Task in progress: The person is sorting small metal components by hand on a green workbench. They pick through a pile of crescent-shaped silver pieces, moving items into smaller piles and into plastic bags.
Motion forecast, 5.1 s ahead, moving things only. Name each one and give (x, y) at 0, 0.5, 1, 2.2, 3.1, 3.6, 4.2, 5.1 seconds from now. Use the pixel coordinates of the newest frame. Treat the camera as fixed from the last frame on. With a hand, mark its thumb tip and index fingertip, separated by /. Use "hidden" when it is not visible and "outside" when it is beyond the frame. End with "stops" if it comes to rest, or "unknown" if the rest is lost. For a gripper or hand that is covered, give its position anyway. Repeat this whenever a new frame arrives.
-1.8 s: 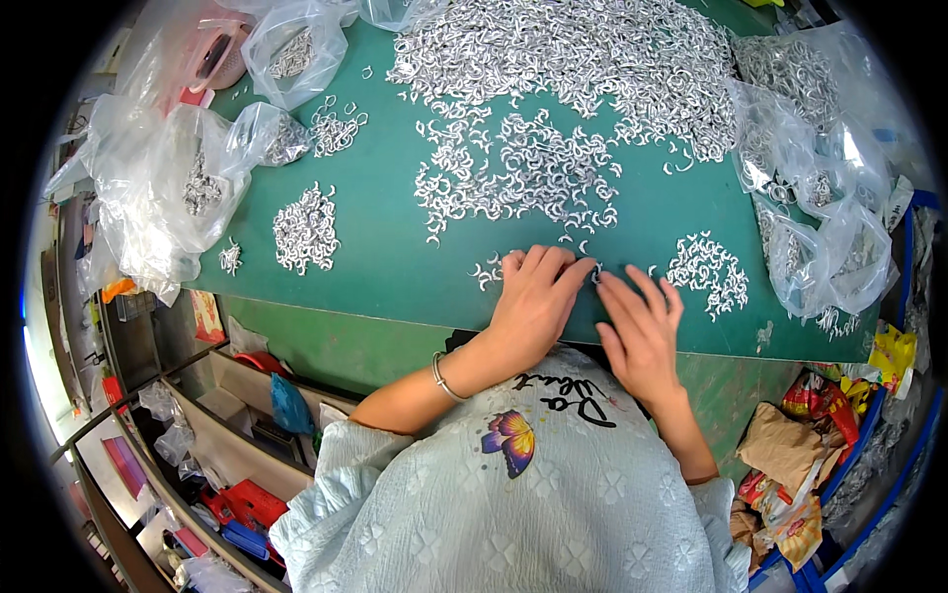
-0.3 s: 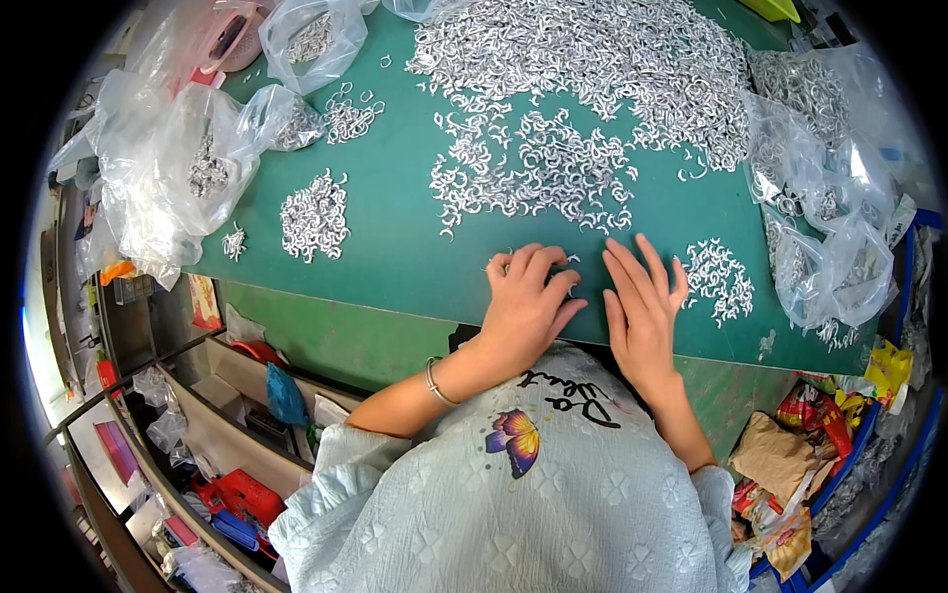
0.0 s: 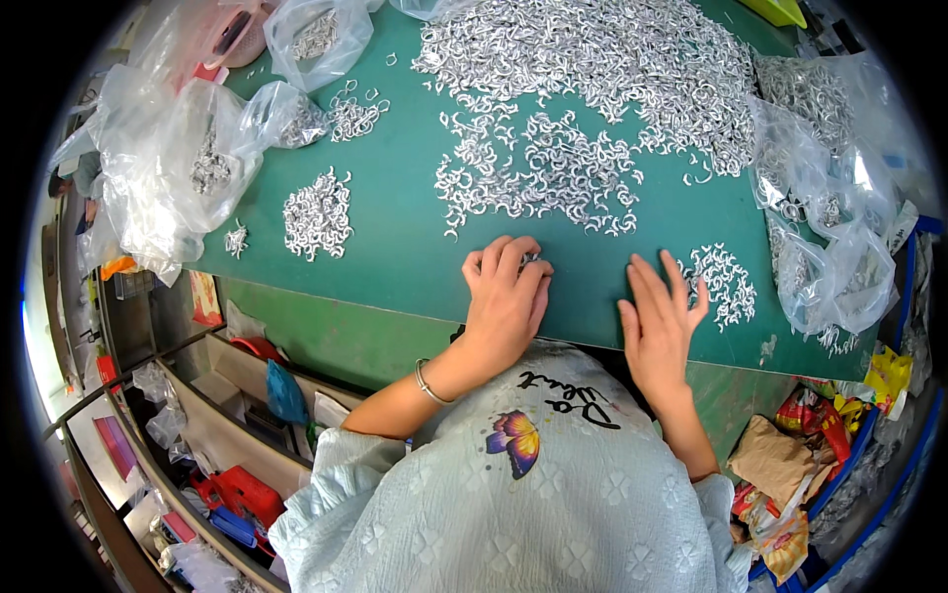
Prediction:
left hand: (541, 285)/(548, 270) (550, 281)/(559, 260) (553, 280)/(560, 263) (575, 288)/(609, 259) (582, 305)/(594, 277) (561, 275)/(581, 234) (577, 301)/(591, 277) (543, 293)/(550, 274)
right hand: (621, 307)/(633, 269) (621, 313)/(636, 269) (598, 294)/(614, 245) (613, 341)/(624, 297) (618, 346)/(639, 284) (600, 297)/(615, 237) (615, 307)/(621, 254) (596, 315)/(607, 253)

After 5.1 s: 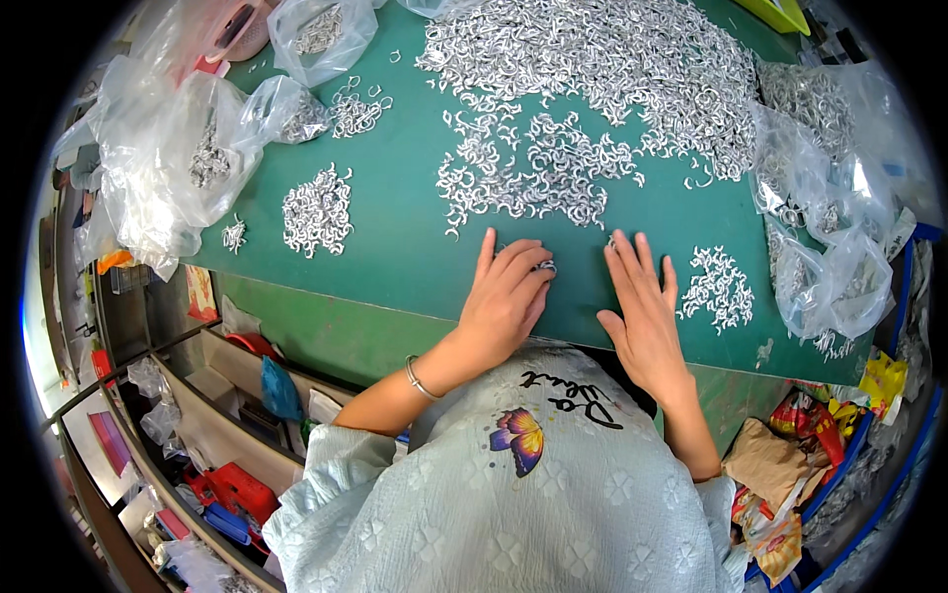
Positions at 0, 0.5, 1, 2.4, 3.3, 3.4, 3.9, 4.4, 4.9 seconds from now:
left hand: (542, 293)/(550, 275) (529, 284)/(542, 267) (564, 281)/(571, 265) (562, 288)/(575, 274) (535, 284)/(540, 270) (541, 289)/(547, 276) (542, 283)/(553, 266) (537, 281)/(545, 267) (549, 283)/(561, 265)
right hand: (594, 316)/(606, 254) (595, 343)/(611, 277) (610, 329)/(630, 274) (603, 317)/(598, 284) (641, 318)/(672, 274) (623, 307)/(650, 256) (599, 308)/(614, 252) (584, 339)/(597, 274) (581, 337)/(596, 273)

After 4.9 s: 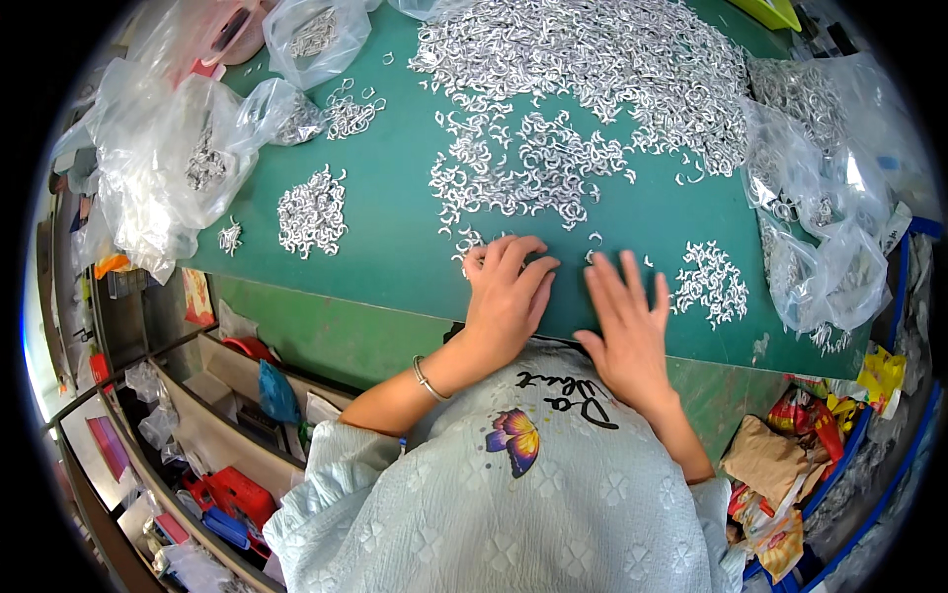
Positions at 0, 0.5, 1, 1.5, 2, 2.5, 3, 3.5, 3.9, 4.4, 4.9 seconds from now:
left hand: (544, 281)/(554, 263) (558, 263)/(570, 231) (560, 294)/(575, 267) (538, 278)/(538, 262) (540, 276)/(546, 250) (547, 286)/(558, 266) (554, 291)/(564, 274) (546, 285)/(554, 266) (565, 286)/(577, 268) (563, 288)/(575, 270) (584, 313)/(600, 296)
right hand: (576, 335)/(590, 271) (597, 299)/(623, 247) (582, 276)/(588, 226) (577, 286)/(590, 236) (556, 335)/(553, 280) (574, 290)/(577, 239) (596, 306)/(605, 260) (626, 302)/(644, 255) (608, 296)/(621, 243) (591, 335)/(619, 267) (596, 286)/(607, 228)

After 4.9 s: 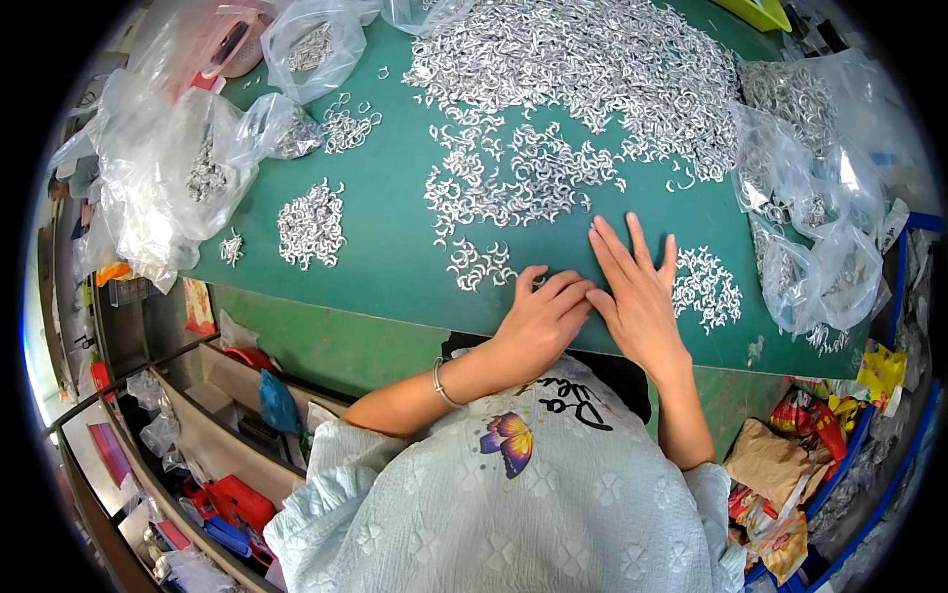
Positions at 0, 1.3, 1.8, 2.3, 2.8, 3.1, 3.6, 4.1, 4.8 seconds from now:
left hand: (576, 320)/(591, 303) (531, 293)/(547, 282) (533, 293)/(544, 280) (539, 291)/(553, 279) (554, 293)/(565, 276) (582, 293)/(586, 276) (569, 290)/(577, 272) (557, 293)/(584, 265) (527, 284)/(531, 269)
right hand: (587, 293)/(596, 235) (605, 242)/(615, 192) (591, 315)/(602, 256) (579, 265)/(599, 207) (587, 345)/(598, 280) (607, 313)/(612, 260) (604, 353)/(619, 301) (595, 356)/(610, 299) (633, 318)/(658, 266)

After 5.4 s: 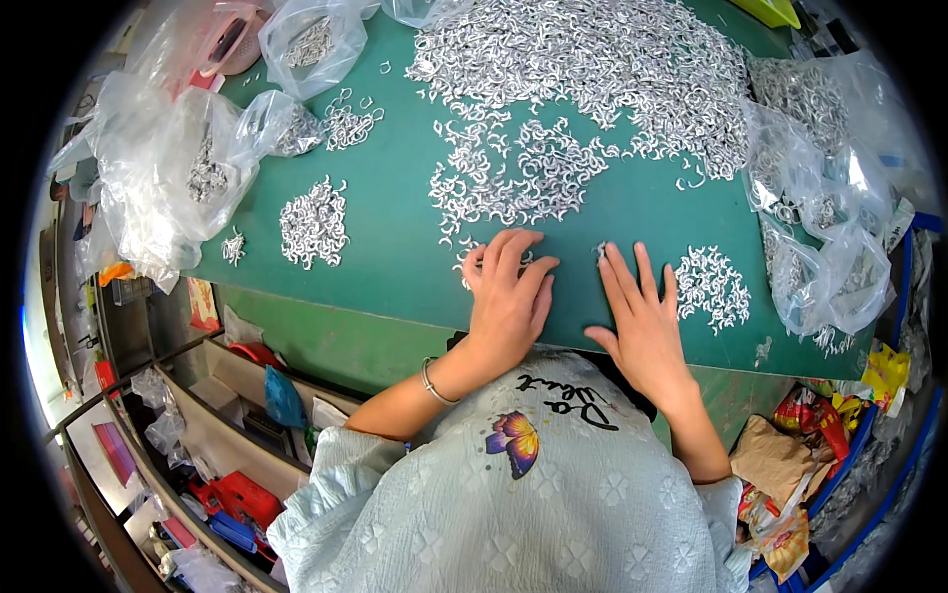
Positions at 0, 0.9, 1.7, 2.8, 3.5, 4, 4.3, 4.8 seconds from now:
small silver crescent piece: hidden hidden hidden (604, 292) (730, 269) hidden hidden hidden
small silver crescent piece: hidden hidden hidden (623, 247) (623, 247) (623, 247) (623, 247) (614, 275)
left hand: (543, 282)/(553, 263) (584, 318)/(595, 299) (539, 291)/(549, 272) (585, 299)/(593, 289) (577, 300)/(592, 288) (575, 303)/(585, 286) (577, 299)/(582, 282) (575, 298)/(579, 280)
right hand: (588, 331)/(606, 263) (648, 293)/(634, 259) (590, 333)/(603, 265) (610, 305)/(611, 283) (742, 266)/(735, 265) (660, 277)/(663, 241) (620, 308)/(631, 257) (607, 330)/(624, 275)

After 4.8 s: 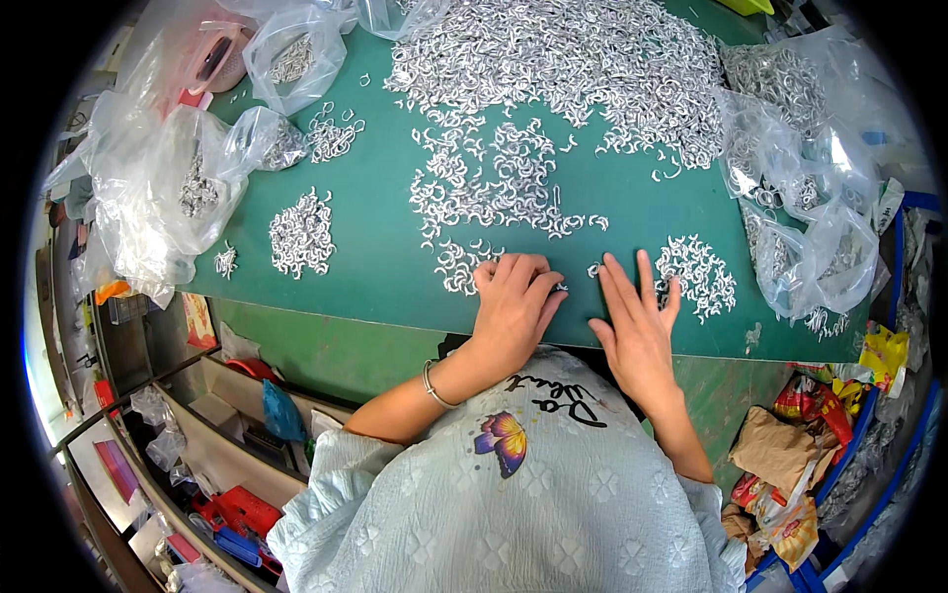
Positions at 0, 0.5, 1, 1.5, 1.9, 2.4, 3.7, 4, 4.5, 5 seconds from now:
small silver crescent piece: (594, 270) (607, 264) (572, 275) (577, 276) hidden hidden hidden hidden hidden hidden
left hand: (558, 296)/(561, 277) (550, 289)/(568, 266) (563, 293)/(571, 285) (560, 289)/(580, 266) (561, 284)/(576, 269) (560, 280)/(573, 264) (516, 286)/(526, 269) (528, 280)/(538, 253) (544, 280)/(556, 251) (562, 301)/(578, 277)
right hand: (593, 326)/(605, 270) (614, 344)/(632, 285) (620, 272)/(624, 234) (615, 239)/(620, 224) (620, 243)/(622, 228) (606, 274)/(610, 258) (607, 287)/(619, 234) (607, 289)/(624, 232) (584, 316)/(598, 256) (583, 293)/(586, 241)

